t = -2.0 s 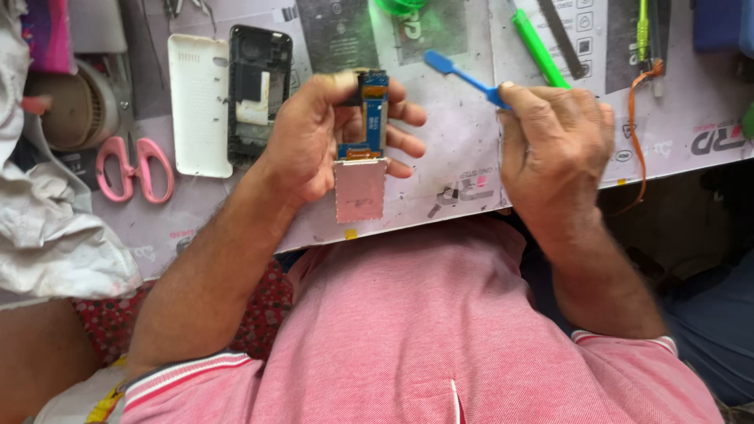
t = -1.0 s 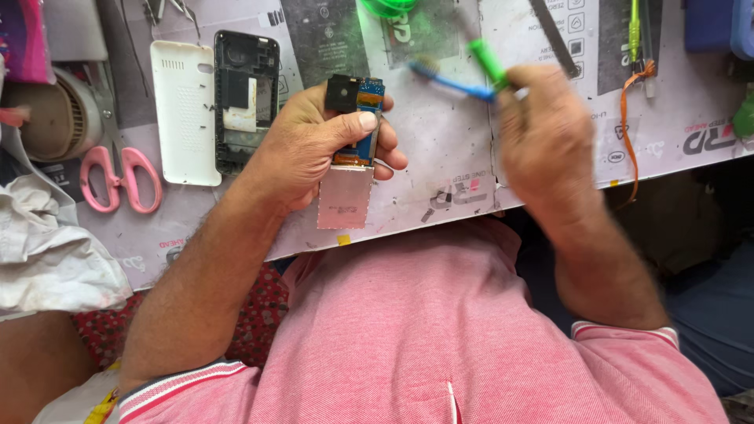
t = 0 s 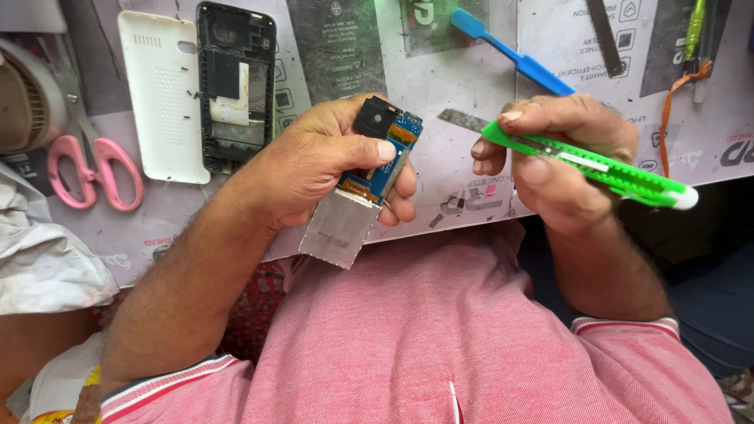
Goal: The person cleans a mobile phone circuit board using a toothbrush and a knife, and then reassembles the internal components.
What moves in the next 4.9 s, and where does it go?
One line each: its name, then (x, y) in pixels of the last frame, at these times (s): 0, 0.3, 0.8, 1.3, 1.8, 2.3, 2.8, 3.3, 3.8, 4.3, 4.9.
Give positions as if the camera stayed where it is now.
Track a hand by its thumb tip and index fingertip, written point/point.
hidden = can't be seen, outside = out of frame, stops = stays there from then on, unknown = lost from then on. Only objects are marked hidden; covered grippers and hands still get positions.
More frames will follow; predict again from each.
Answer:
green utility knife: (571, 159) (562, 125) (544, 123) (540, 125) (535, 127) (537, 119) (539, 112) (540, 108) stops
left hand: (386, 149)/(402, 138) (380, 151)/(408, 133) (392, 157)/(412, 146) (395, 158)/(411, 147) (392, 156)/(413, 145) (393, 158)/(410, 149) stops
right hand: (534, 159)/(525, 115) (549, 135)/(511, 94) (485, 143)/(477, 118) (466, 145)/(468, 121) (460, 144)/(461, 124) (465, 144)/(468, 128) (468, 145)/(469, 130) (468, 137)/(471, 123) (464, 142)/(466, 128) (466, 143)/(467, 126) (465, 147)/(467, 133)

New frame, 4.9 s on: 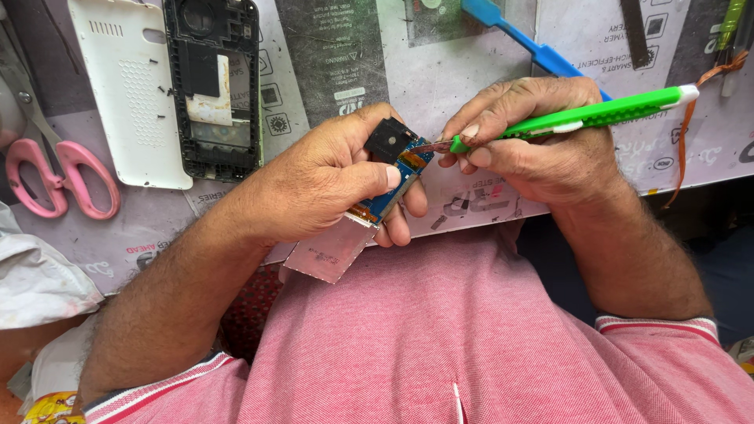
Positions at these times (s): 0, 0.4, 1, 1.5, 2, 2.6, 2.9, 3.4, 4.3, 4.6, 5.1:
blue phone circuit board with attached screen: (364, 205) (361, 207) (358, 209) (352, 198) stops
green utility knife: (558, 121) (558, 138) (553, 168) (605, 143) (596, 156) (564, 135) (559, 122) (557, 125) (554, 156) (563, 135) (558, 170)
left hand: (392, 172)/(413, 158) (389, 172)/(411, 160) (394, 154)/(405, 166) (380, 138)/(393, 147) (374, 135)/(397, 137) (387, 152)/(404, 147) (385, 152)/(405, 148) (384, 149)/(403, 149) (378, 148)/(400, 150) (373, 155)/(399, 149) (363, 132)/(413, 131)
right hand: (474, 156)/(477, 142) (470, 171)/(475, 158) (469, 190)/(470, 176) (500, 181)/(500, 156) (473, 158)/(499, 139) (453, 148)/(473, 126) (456, 147)/(473, 126) (460, 151)/(473, 131) (459, 178)/(464, 159) (460, 157)/(477, 138) (453, 160)/(470, 140)

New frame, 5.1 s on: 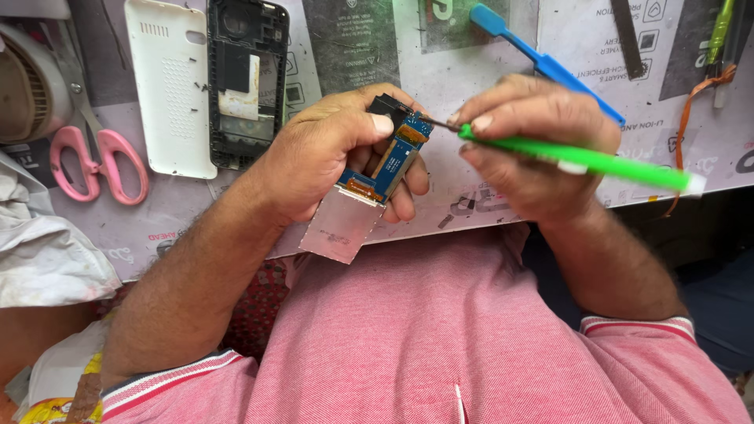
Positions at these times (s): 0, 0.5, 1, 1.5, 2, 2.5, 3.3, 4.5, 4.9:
blue phone circuit board with attached screen: (365, 181) (373, 174) (372, 174) (373, 170) (375, 167) stops
green utility knife: (562, 155) (454, 225) (448, 221) (442, 218) (437, 213) (435, 212) (447, 218) (434, 214) (436, 212)
left hand: (377, 120)/(423, 122) (370, 109)/(420, 97) (372, 132)/(414, 110) (373, 127)/(409, 116) (373, 122)/(402, 118) (372, 119)/(393, 123) (372, 119)/(386, 125) (372, 120)/(405, 112) (375, 108)/(401, 117)
right hand: (462, 149)/(479, 127) (403, 189)/(415, 174) (395, 192)/(407, 174) (393, 188)/(407, 168) (397, 181)/(405, 165) (398, 179)/(407, 166) (401, 183)/(412, 171) (404, 173)/(407, 172) (400, 177)/(412, 171)

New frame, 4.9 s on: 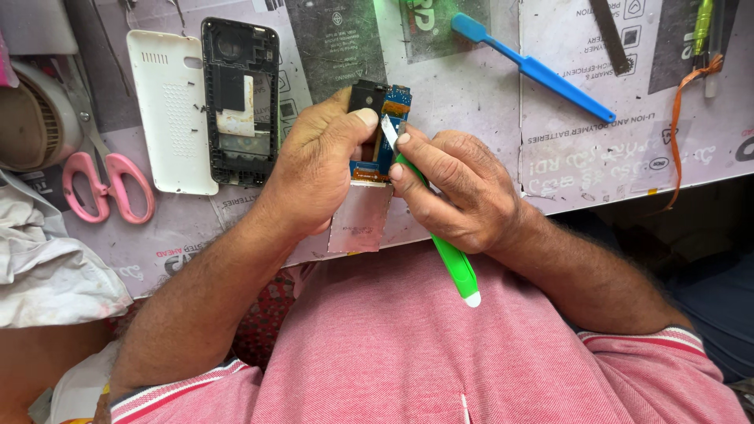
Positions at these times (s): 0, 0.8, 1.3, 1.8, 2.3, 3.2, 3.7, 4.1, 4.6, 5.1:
green utility knife: (429, 212) (428, 210) (426, 210) (429, 211) (426, 208) (467, 210) (481, 192) (491, 182) (494, 180) (493, 196)
left hand: (366, 115)/(393, 123) (368, 114)/(392, 124) (371, 113)/(393, 125) (370, 114)/(391, 123) (369, 112)/(391, 122) (368, 115)/(401, 121) (364, 113)/(401, 114) (364, 113)/(403, 110) (378, 110)/(404, 108) (377, 112)/(398, 111)
right hand: (393, 180)/(403, 173) (396, 170)/(404, 170) (396, 171)/(403, 169) (392, 177)/(404, 165) (396, 170)/(400, 167) (405, 155)/(420, 144) (420, 143)/(437, 134) (423, 144)/(445, 129) (422, 145)/(445, 129) (428, 151)/(454, 142)

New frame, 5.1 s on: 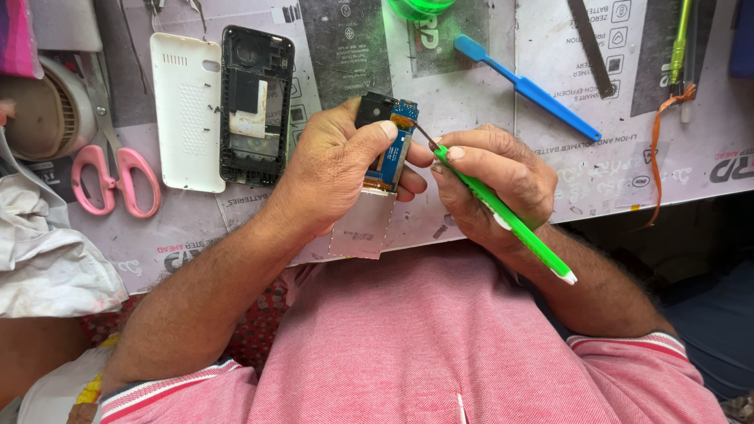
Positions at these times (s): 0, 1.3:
green utility knife: (495, 204) (480, 173)
right hand: (434, 161)/(459, 152) (452, 153)/(462, 136)

